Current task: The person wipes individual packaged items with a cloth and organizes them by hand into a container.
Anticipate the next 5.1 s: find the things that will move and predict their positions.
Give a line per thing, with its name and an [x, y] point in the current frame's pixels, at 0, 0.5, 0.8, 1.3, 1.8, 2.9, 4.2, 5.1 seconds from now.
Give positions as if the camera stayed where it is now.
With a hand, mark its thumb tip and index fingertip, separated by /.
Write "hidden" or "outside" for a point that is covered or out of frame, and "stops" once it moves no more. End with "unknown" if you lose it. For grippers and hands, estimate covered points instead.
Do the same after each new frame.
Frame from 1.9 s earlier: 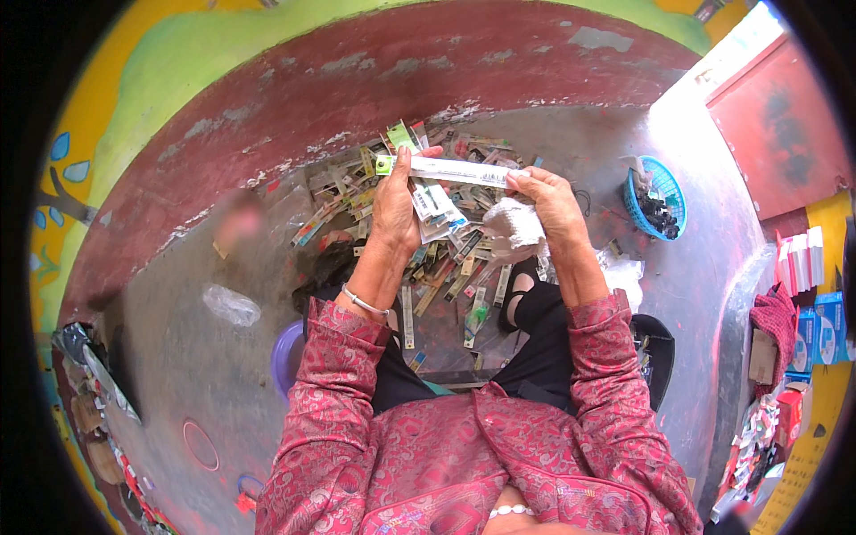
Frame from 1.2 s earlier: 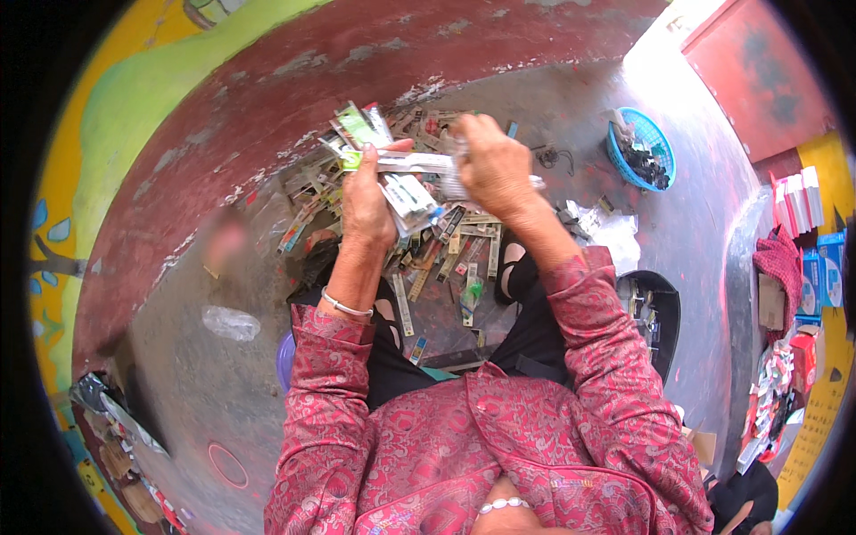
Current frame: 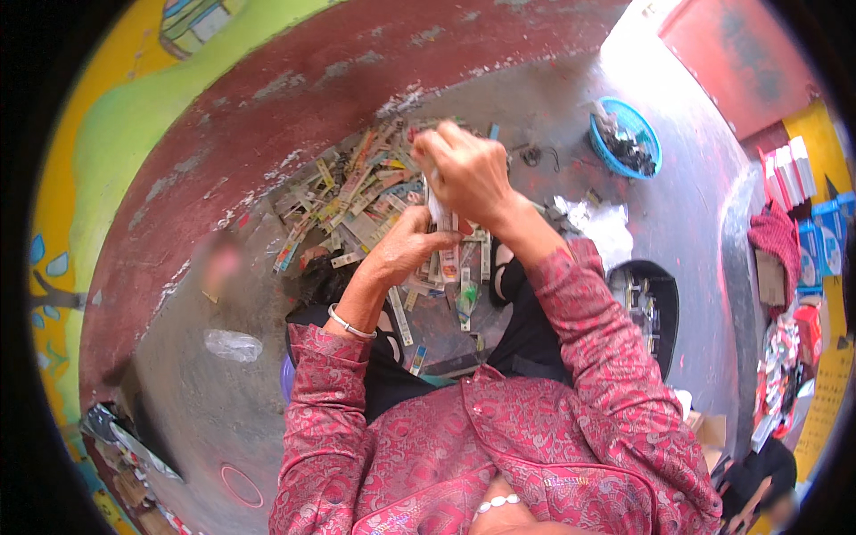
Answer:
grey-white wiping cloth: [435, 187] [494, 141] [440, 158] [450, 198] stops
bundle of pen refill packets: [444, 221] [369, 187] [338, 178] [380, 181] [406, 192] [431, 200] [431, 200] [375, 160]
white refill packet with green top: [362, 173] [356, 182] [328, 178] [370, 184] [392, 191] [414, 201] [413, 198] [360, 166]
left hand: [451, 236]/[458, 229] [375, 203]/[360, 147] [352, 194]/[325, 141] [386, 206]/[392, 163] [388, 211]/[432, 174] [434, 220]/[467, 192] [423, 204]/[458, 188] [396, 170]/[405, 145]
right hand: [431, 143]/[436, 139] [498, 101]/[501, 98] [441, 138]/[451, 124] [429, 141]/[433, 120] [404, 125]/[372, 129] [440, 88]/[412, 99] [410, 156]/[420, 159] [446, 115]/[419, 135]

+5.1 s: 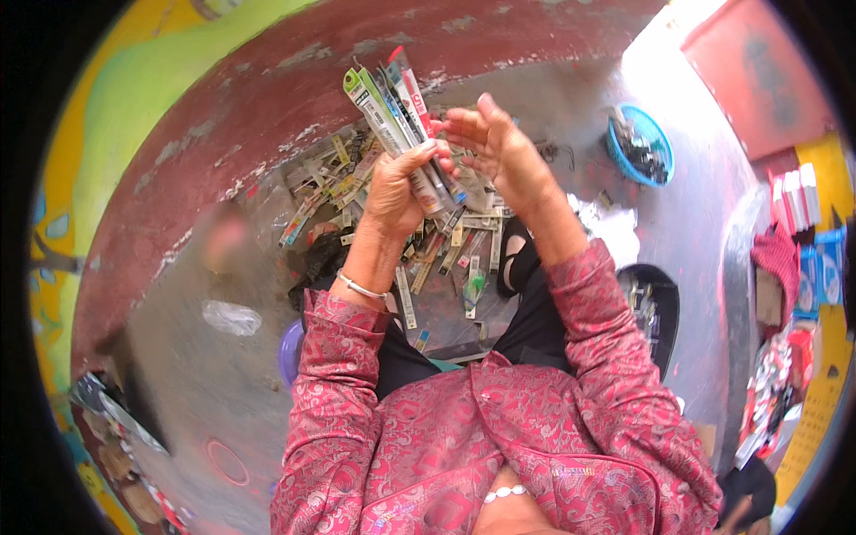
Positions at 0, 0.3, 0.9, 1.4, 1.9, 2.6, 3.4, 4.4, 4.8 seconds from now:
bundle of pen refill packets: [408, 136] [432, 137] [625, 89] [586, 246] [587, 264] [573, 290] [577, 306] [614, 255] [574, 256]
translucent plastic bag: hidden [617, 237] [617, 237] [617, 237] [617, 237] [617, 237] [606, 242] [596, 234] [600, 235]
left hand: [430, 147]/[438, 125] [421, 197]/[430, 187] [559, 157]/[534, 132] [563, 193]/[561, 193] [578, 222]/[581, 220] [585, 247]/[581, 238] [571, 240]/[571, 234] [571, 227]/[569, 231] [573, 223]/[576, 225]
right hand: [484, 99]/[451, 117] [420, 172]/[426, 172] [604, 113]/[602, 105] [579, 256]/[585, 259] [575, 264]/[578, 262] [568, 295]/[569, 294] [574, 296]/[575, 293] [607, 236]/[606, 242] [564, 254]/[564, 254]

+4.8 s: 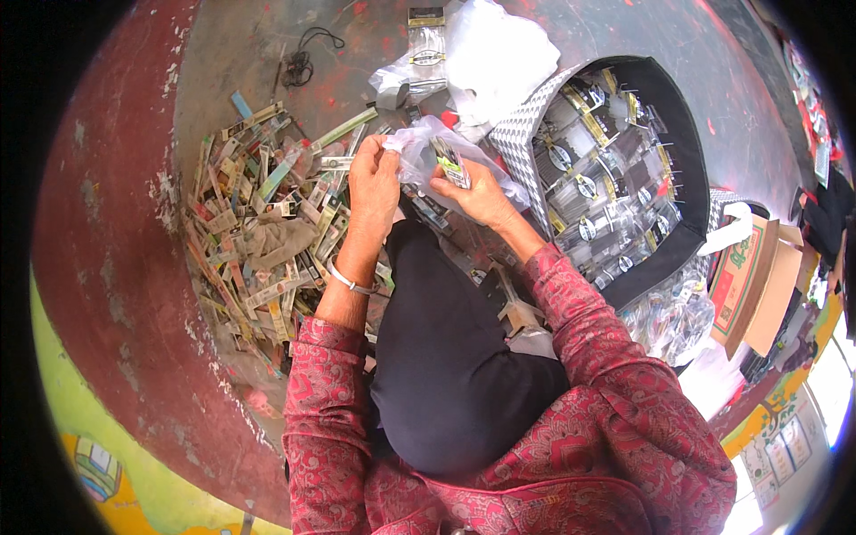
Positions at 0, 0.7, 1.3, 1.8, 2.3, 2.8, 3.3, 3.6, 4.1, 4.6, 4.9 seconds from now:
bundle of pen refill packets: [451, 165] [455, 169] [461, 147] hidden hidden hidden hidden hidden hidden hidden hidden
translucent plastic bag: [435, 154] [436, 162] [441, 161] [427, 169] [369, 219] [342, 232] stops
black refill packet: hidden hidden hidden hidden [388, 198] [402, 166] [408, 163] [352, 179] [248, 351] [262, 351] [263, 361]
narrow white refill packet: hidden hidden hidden hidden [345, 168] [345, 168] [345, 168] [345, 168] [345, 168] [344, 164] [350, 126]
left hand: [394, 149]/[402, 143] [408, 152]/[412, 145] [423, 144]/[424, 133] [429, 167]/[436, 134] [251, 287]/[246, 256] [284, 403]/[281, 384] [289, 401]/[290, 382] [282, 392]/[277, 370] [298, 359]/[275, 343] [279, 369]/[282, 348] [272, 375]/[279, 356]
right hand: [434, 184]/[437, 173] [476, 194]/[467, 175] [473, 168]/[477, 153] [490, 182]/[494, 160] [466, 185]/[468, 171] [415, 191]/[430, 167] [413, 166]/[410, 159] [362, 192]/[356, 184] [259, 355]/[269, 344] [376, 159]/[376, 148] [381, 144]/[384, 136]

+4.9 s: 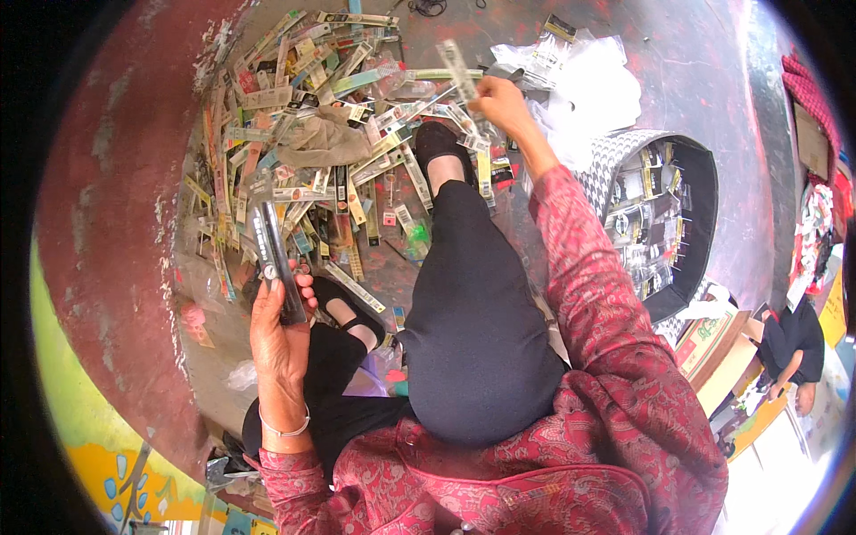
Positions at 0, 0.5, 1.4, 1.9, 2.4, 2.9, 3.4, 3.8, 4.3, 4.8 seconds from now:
black refill packet: [276, 257] [287, 260] [243, 321] [168, 386] [179, 382] [175, 367] [177, 364] [178, 368] [188, 365] [188, 374]
narrow white refill packet: [460, 75] [495, 151] [419, 185] [180, 441] [158, 364] [136, 342] hidden hidden hidden hidden
yellow refill packet: [483, 167] [484, 141] [250, 189] hidden [128, 456] [161, 500] [180, 441] [189, 444] [214, 446] [182, 448]
clear silvery refill packet: hidden hidden hidden hidden [106, 306] [144, 356] [163, 340] [158, 320] [194, 334] [215, 347]
left hand: [277, 279]/[289, 260] [289, 284]/[300, 267] [268, 327]/[269, 285] [183, 392]/[177, 347] [186, 385]/[177, 349] [171, 364]/[158, 320] [178, 353]/[174, 330] [174, 360]/[176, 328] [183, 358]/[186, 319] [180, 373]/[176, 324]
right hand: [477, 106]/[480, 101] [481, 178]/[501, 169] [380, 135]/[344, 151] [130, 407]/[145, 389] [145, 340]/[153, 311] [156, 373]/[190, 365] [164, 355]/[209, 351] [153, 346]/[201, 320] [183, 338]/[191, 329] [198, 351]/[199, 312]

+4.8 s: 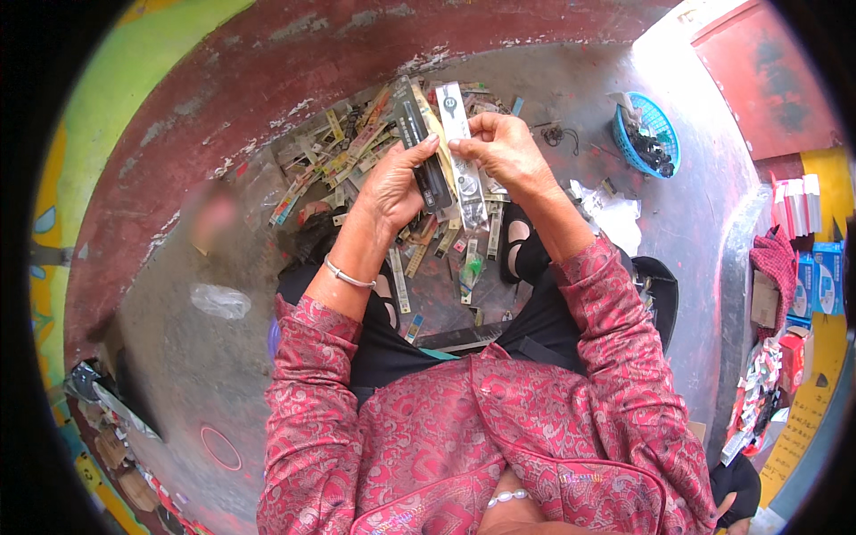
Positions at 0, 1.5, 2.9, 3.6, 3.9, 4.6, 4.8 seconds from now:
grey-white wiping cloth: hidden [457, 159] [519, 97] [507, 175] [502, 146] [521, 109] [430, 92]
black refill packet: [421, 147] [331, 162] [436, 151] [452, 154] [435, 142] [419, 135] [434, 140]
yellow refill packet: [435, 140] [354, 190] hidden [470, 203] [466, 102] [445, 99] [471, 81]
clear silvery refill packet: [461, 156] [351, 214] [454, 132] [477, 128] [471, 140] [458, 127] [457, 128]
left hand: [436, 137]/[445, 127] [319, 125]/[339, 130] [451, 168]/[453, 146] [461, 169]/[465, 134] [442, 158]/[459, 137] [458, 157]/[449, 140] [469, 166]/[459, 147]
right hand: [454, 146]/[458, 140] [454, 179]/[468, 159] [523, 64]/[514, 71] [459, 105]/[458, 113] [473, 93]/[465, 94] [533, 63]/[517, 74] [468, 97]/[474, 81]

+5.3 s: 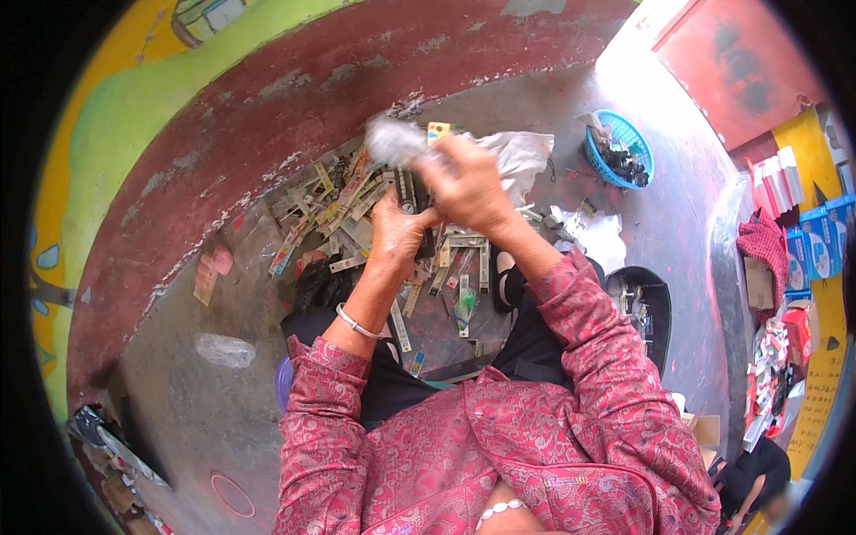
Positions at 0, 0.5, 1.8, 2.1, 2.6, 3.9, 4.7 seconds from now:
grey-white wiping cloth: [502, 158] [477, 156] [477, 148] [490, 190] [491, 204] [440, 243] [421, 174]
black refill packet: [408, 187] [397, 183] [404, 192] [421, 188] [428, 200] [376, 139] [387, 148]
yellow refill packet: [439, 134] [417, 152] [420, 167] [445, 175] [453, 180] [336, 156] [360, 145]
clear silvery refill packet: [433, 173] [431, 175] [438, 200] [449, 220] [452, 225] [357, 183] [383, 192]
left hand: [444, 205]/[429, 187] [434, 204]/[424, 186] [437, 219]/[430, 196] [447, 228]/[439, 200] [433, 208]/[445, 204] [401, 159]/[393, 137] [398, 164]/[411, 157]
right hand: [435, 150]/[445, 146] [474, 121]/[465, 139] [478, 109]/[479, 115] [442, 138]/[440, 153] [449, 145]/[446, 150] [431, 178]/[419, 188] [435, 182]/[437, 180]

